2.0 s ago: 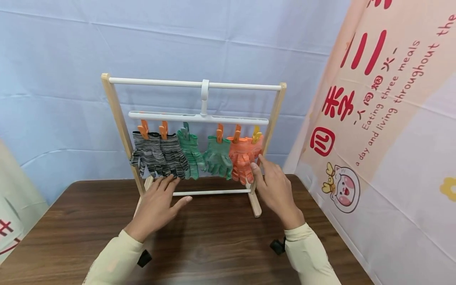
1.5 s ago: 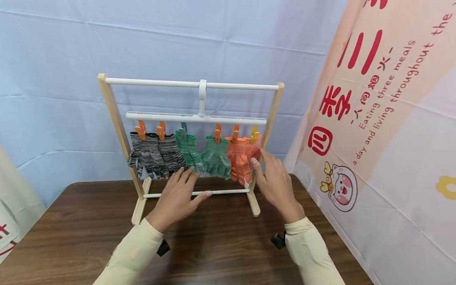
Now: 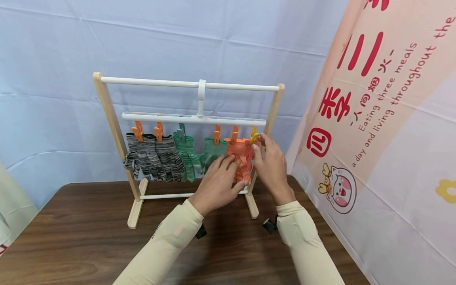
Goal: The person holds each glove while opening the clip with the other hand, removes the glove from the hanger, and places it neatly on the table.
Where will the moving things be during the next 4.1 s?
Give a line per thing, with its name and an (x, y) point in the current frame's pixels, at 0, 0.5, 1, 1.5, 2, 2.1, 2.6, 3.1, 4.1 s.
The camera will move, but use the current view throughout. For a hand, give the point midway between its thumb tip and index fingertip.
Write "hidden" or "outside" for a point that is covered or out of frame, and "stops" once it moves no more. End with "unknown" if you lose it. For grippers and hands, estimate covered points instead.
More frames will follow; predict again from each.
orange knit glove: (247, 155) (247, 155) (247, 155) (247, 155) (252, 165) (252, 164) (255, 165) (258, 172) (255, 179)
left hand: (248, 172) (252, 171) (256, 168) (259, 168) (261, 165) (259, 163) (256, 161) stops

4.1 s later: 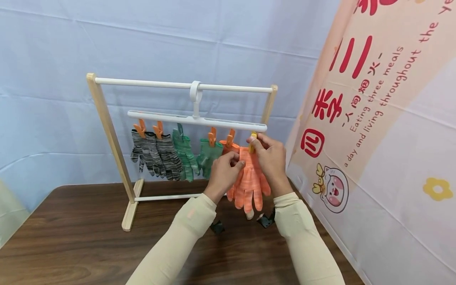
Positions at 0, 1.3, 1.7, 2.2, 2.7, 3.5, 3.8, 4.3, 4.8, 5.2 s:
orange knit glove: (249, 180) (200, 195) (186, 201) (178, 206) (169, 212) (161, 222) (156, 225) (151, 231) (147, 235) (147, 236)
left hand: (250, 161) (204, 174) (190, 179) (180, 183) (171, 189) (162, 200) (159, 202) (155, 207) (151, 212) (149, 212)

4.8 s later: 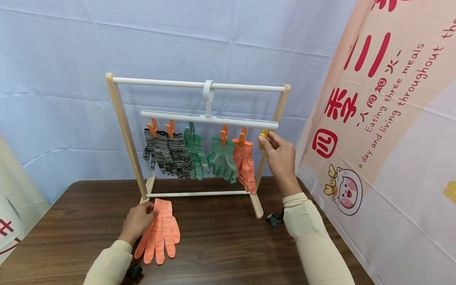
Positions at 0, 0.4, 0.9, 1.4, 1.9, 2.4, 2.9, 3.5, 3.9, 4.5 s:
left hand: (163, 210) (161, 210) (159, 212) (162, 202) (206, 177) (238, 163) (244, 160) stops
right hand: (266, 133) (265, 134) (265, 136) (267, 137) (266, 140) (266, 142) (264, 145) (263, 145) (259, 142) (250, 133)

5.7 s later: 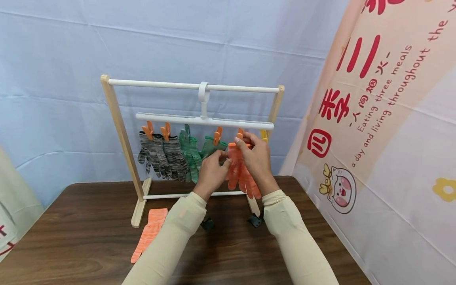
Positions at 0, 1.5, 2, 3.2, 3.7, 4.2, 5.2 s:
orange knit glove: (241, 169) (238, 173) (231, 179) (222, 190) (218, 195) (215, 202) (209, 209)
left hand: (236, 156) (236, 159) (231, 164) (223, 175) (219, 179) (215, 186) (210, 194)

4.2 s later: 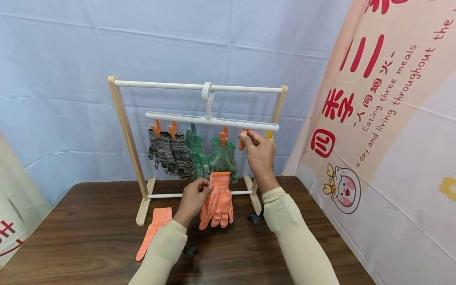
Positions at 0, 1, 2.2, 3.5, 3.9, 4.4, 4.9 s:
orange knit glove: (218, 201) (212, 209) (207, 222) (204, 225) stops
left hand: (218, 185) (213, 193) (208, 200) (203, 207) (200, 210) (197, 212) (201, 197)

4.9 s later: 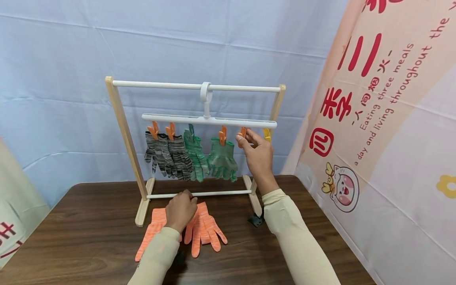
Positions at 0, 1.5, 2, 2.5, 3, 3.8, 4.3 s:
left hand: (201, 199) (214, 160) (216, 156) (218, 153) (219, 153) (219, 150) (220, 149)
right hand: (246, 132) (244, 136) (246, 140) (244, 142) (243, 148) (231, 132) (230, 131)

